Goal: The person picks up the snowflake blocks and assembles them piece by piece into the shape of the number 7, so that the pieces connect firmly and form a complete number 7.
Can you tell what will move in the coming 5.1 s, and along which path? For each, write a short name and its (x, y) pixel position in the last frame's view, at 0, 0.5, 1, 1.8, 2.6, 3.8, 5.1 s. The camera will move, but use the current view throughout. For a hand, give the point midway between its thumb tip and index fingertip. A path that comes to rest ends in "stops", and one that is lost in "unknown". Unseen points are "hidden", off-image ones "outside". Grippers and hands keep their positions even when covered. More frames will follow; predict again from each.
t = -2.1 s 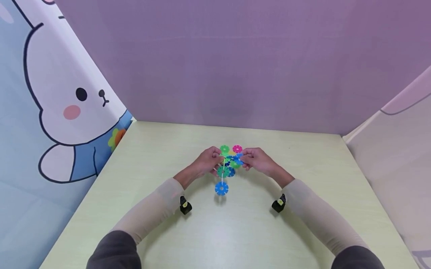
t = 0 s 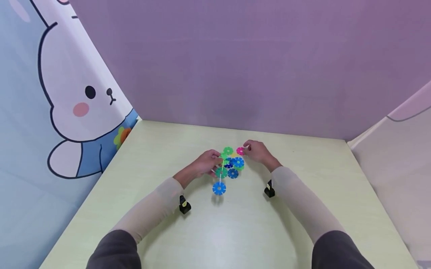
pink snowflake block: (241, 151) (241, 151) (242, 151) (245, 152) (246, 158) stops
right hand: (242, 149) (242, 150) (243, 152) (244, 153) (244, 162) stops

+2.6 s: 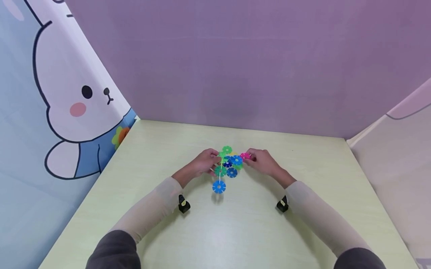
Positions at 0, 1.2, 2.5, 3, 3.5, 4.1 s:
snowflake block assembly: (220, 171) (221, 171) (219, 168) (217, 172) (215, 174) (208, 173)
light blue snowflake block: (237, 160) (237, 160) (236, 158) (233, 158) (232, 160) (226, 159)
pink snowflake block: (245, 157) (247, 160) (245, 158) (243, 158) (241, 159) (234, 159)
left hand: (219, 157) (220, 158) (225, 151) (236, 159) (236, 162) (229, 161)

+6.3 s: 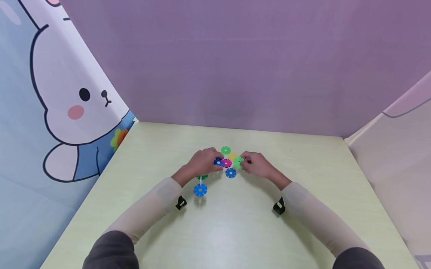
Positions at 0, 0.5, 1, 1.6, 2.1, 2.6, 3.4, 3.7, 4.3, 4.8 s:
right hand: (238, 163) (236, 162) (235, 162) (235, 163) (234, 162) (233, 163) (237, 153) (236, 150) (231, 153) (230, 154)

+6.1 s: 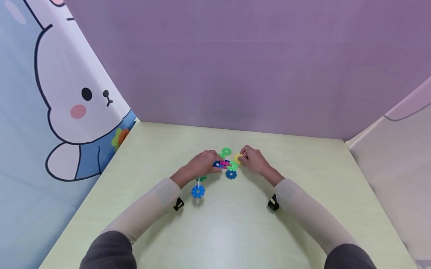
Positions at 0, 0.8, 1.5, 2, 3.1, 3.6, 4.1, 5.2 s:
snowflake block assembly: (201, 179) (200, 177) (201, 175) (202, 176) (200, 171) (198, 169) stops
light blue snowflake block: (218, 164) (216, 162) (217, 161) (218, 161) (214, 156) (212, 155) stops
pink snowflake block: (225, 164) (223, 162) (225, 160) (225, 160) (221, 154) (219, 153) stops
light green snowflake block: (232, 166) (231, 164) (232, 162) (232, 161) (229, 156) (226, 155) stops
light blue snowflake block: (231, 174) (231, 174) (231, 174) (231, 174) (231, 174) (231, 174) (231, 171) (238, 165)
left hand: (221, 167) (220, 165) (222, 164) (222, 163) (217, 159) (215, 156) stops
right hand: (238, 156) (240, 162) (239, 162) (237, 161) (239, 158) (234, 169) (230, 173) (238, 164)

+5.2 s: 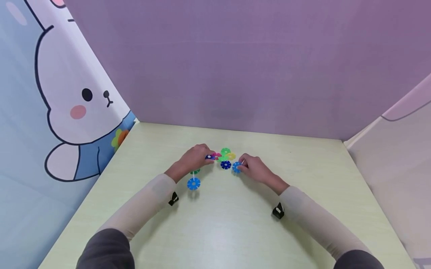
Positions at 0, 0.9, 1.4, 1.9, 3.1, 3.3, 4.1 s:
snowflake block assembly: (195, 171) (197, 172) (197, 172) (196, 173) (192, 177) (191, 176) (189, 162)
light blue snowflake block: (237, 167) (243, 158) (243, 158) (243, 159) (241, 161) (240, 160) (236, 159)
left hand: (213, 159) (214, 160) (215, 160) (216, 160) (216, 158) (218, 157) (233, 160)
right hand: (237, 166) (243, 156) (243, 156) (242, 158) (240, 158) (240, 157) (236, 157)

